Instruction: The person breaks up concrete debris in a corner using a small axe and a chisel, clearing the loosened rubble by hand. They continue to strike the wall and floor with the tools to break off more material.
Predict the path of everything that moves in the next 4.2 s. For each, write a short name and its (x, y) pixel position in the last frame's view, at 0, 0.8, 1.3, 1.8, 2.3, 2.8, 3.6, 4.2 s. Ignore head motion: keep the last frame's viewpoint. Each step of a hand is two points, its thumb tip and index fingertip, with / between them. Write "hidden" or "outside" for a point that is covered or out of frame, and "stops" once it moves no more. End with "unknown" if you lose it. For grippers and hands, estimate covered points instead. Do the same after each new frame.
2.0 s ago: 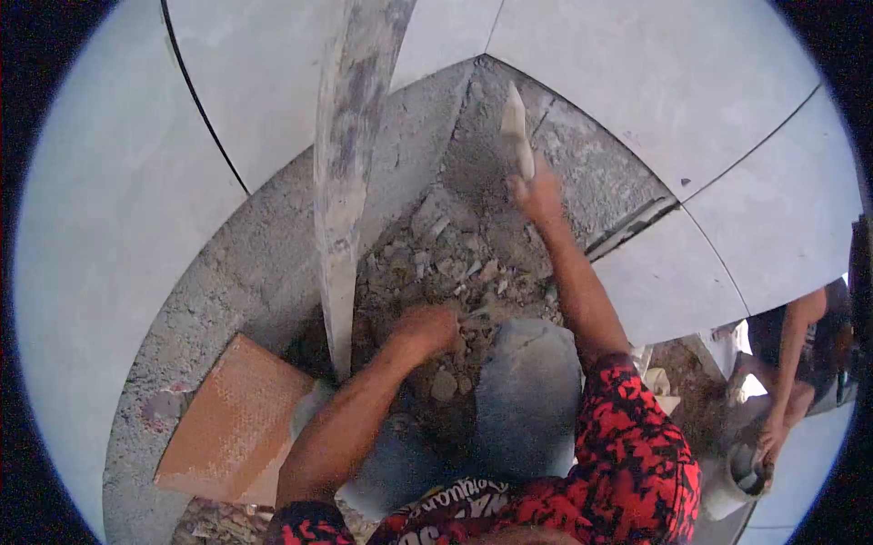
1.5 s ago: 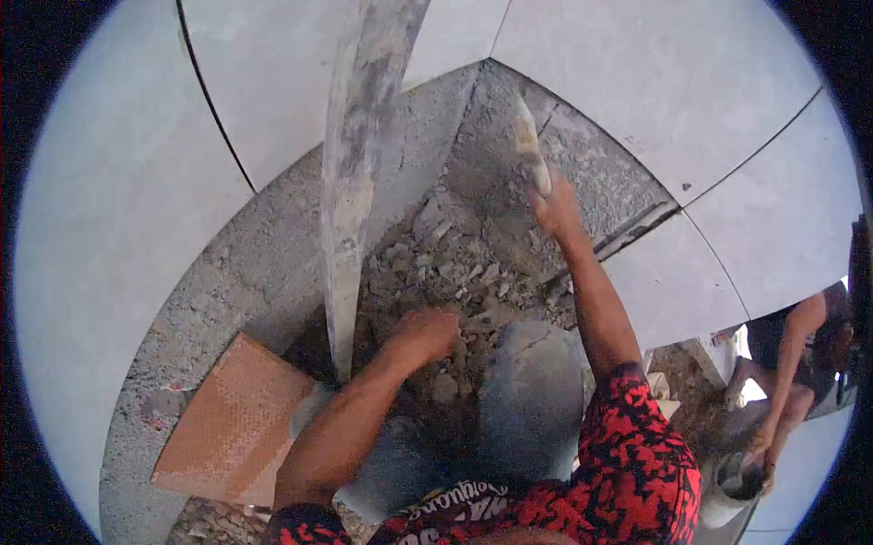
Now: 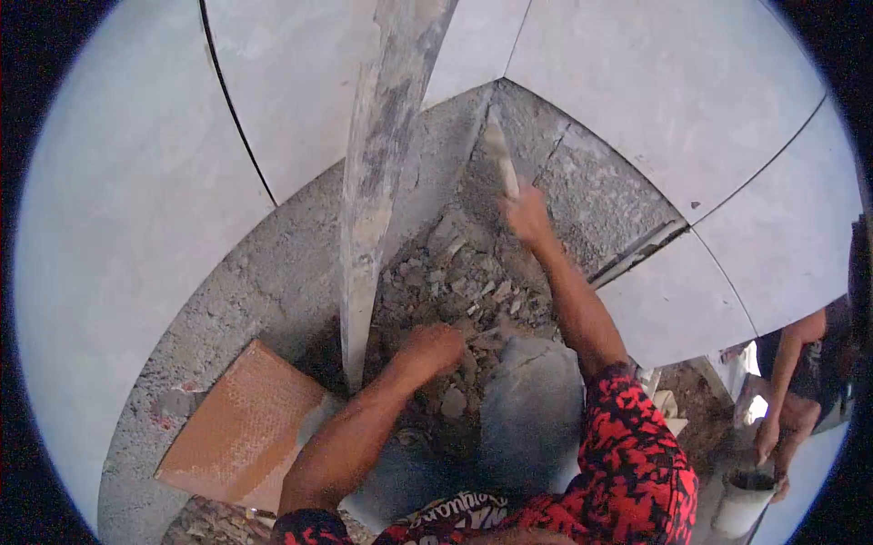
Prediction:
small axe with wooden handle: (507, 169) (517, 164) (499, 178) (495, 182) (535, 189) (552, 208) (578, 223) (598, 235)
thin metal chisel: (477, 337) (481, 343) (479, 347) (474, 342) (478, 338) (477, 342) (487, 351) (492, 353)
left hand: (456, 346)/(448, 345) (456, 358)/(451, 356) (457, 355)/(453, 353) (458, 348)/(454, 344) (459, 343)/(454, 343) (458, 349)/(456, 339) (452, 369)/(449, 367) (458, 370)/(456, 365)
right hand: (506, 200)/(512, 196) (510, 188)/(514, 183) (499, 203)/(505, 185) (505, 210)/(505, 198) (531, 216)/(538, 196) (545, 233)/(553, 224) (570, 245)/(577, 237) (583, 254)/(589, 250)

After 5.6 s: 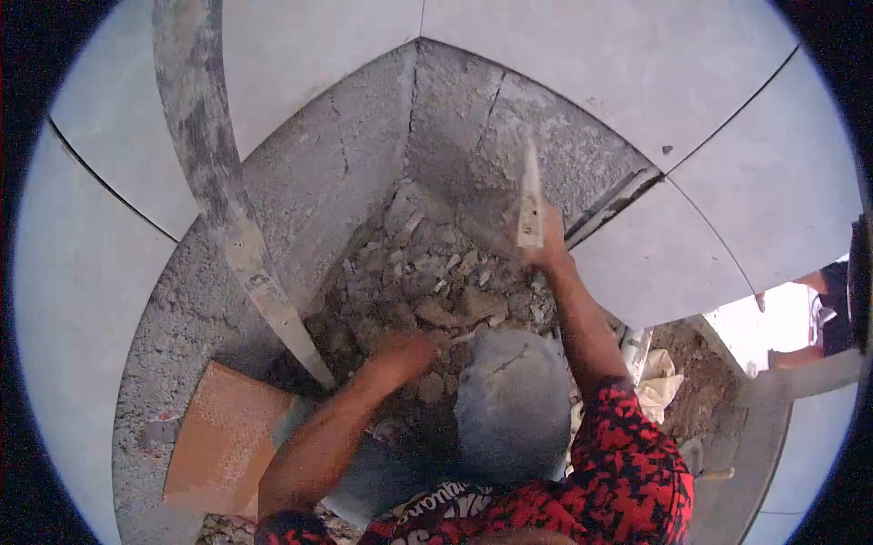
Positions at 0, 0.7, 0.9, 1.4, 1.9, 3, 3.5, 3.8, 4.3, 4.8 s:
small axe with wooden handle: (531, 207) (504, 200) (494, 193) (492, 194) (494, 216) (470, 244) (515, 216) (523, 209) (496, 260) (530, 257)
thin metal chisel: (454, 339) (452, 338) (450, 337) (447, 335) (437, 330) (431, 326) (436, 324) (444, 327) stops
left hand: (426, 352)/(424, 347) (419, 355)/(416, 355) (416, 353)/(418, 348) (417, 356)/(418, 347) (405, 345)/(406, 341) (414, 341)/(406, 335) (411, 335)/(406, 335) (413, 347)/(408, 339) (411, 347)/(410, 342) (425, 346)/(416, 342)
right hand: (514, 214)/(515, 207) (493, 221)/(499, 202) (496, 223)/(500, 202) (492, 223)/(497, 204) (502, 247)/(506, 230) (484, 252)/(483, 230) (523, 251)/(525, 230) (527, 239)/(526, 224) (517, 287)/(513, 269) (529, 281)/(532, 263)

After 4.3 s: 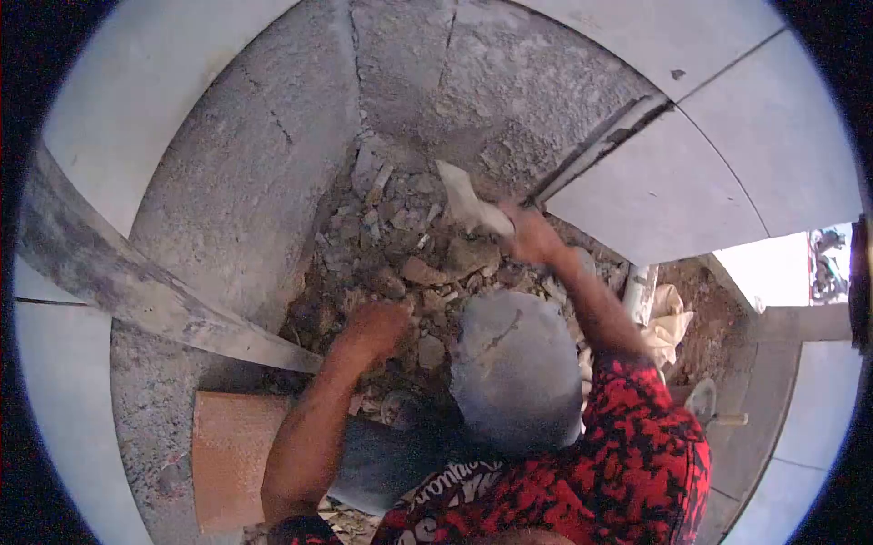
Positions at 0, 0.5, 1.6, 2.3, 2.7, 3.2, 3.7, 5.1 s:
small axe with wooden handle: (480, 210) (520, 203) (516, 226) (537, 217) (547, 208) (523, 225) (507, 204) (431, 151)
thin metal chisel: (435, 304) (433, 301) (442, 302) (445, 304) (447, 305) stops
left hand: (398, 326)/(397, 318) (413, 323)/(404, 318) (420, 319)/(412, 320) (425, 318)/(417, 316) (428, 318)/(419, 316) (425, 326)/(419, 326) (425, 328)/(421, 322) (427, 316)/(422, 313)
right hand: (508, 238)/(501, 217) (521, 231)/(522, 209) (532, 234)/(529, 211) (540, 236)/(538, 210) (562, 230)/(559, 212) (545, 246)/(545, 224) (530, 238)/(526, 217) (453, 178)/(450, 155)

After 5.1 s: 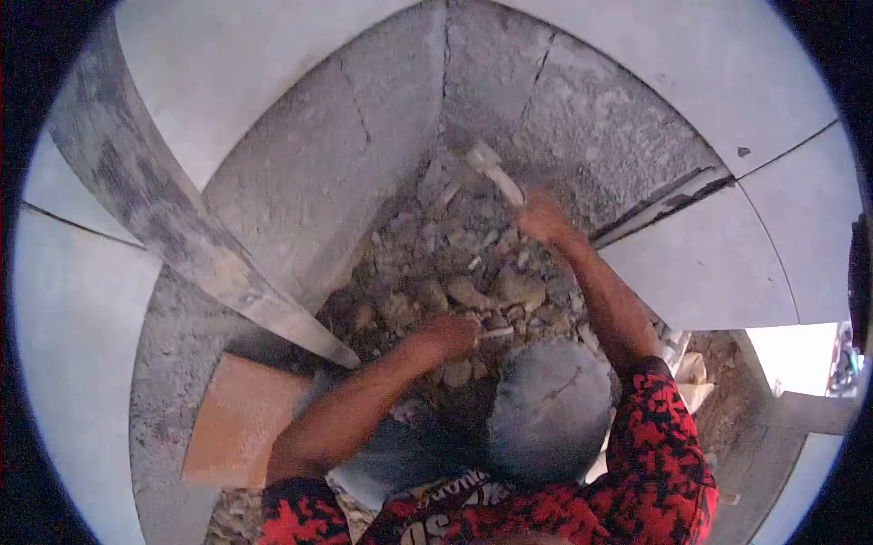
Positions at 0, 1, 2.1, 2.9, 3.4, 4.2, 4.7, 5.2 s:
small axe with wooden handle: (502, 181) (460, 165) (544, 235) (520, 239) (494, 195) (478, 227) (530, 241) (506, 232)
thin metal chisel: (491, 334) (466, 331) (455, 160) (450, 162) (438, 153) (440, 168) (457, 171) (457, 164)
left hand: (466, 337)/(462, 333) (443, 339)/(439, 329) (456, 152)/(463, 159) (445, 153)/(454, 153) (443, 145)/(450, 145) (441, 174)/(449, 172) (453, 159)/(461, 162) (458, 151)/(461, 155)
right hand: (518, 211)/(519, 189) (449, 179)/(461, 180) (536, 266)/(542, 256) (521, 266)/(531, 249) (511, 223)/(517, 200) (496, 245)/(497, 229) (528, 267)/(535, 254) (515, 260)/(519, 242)

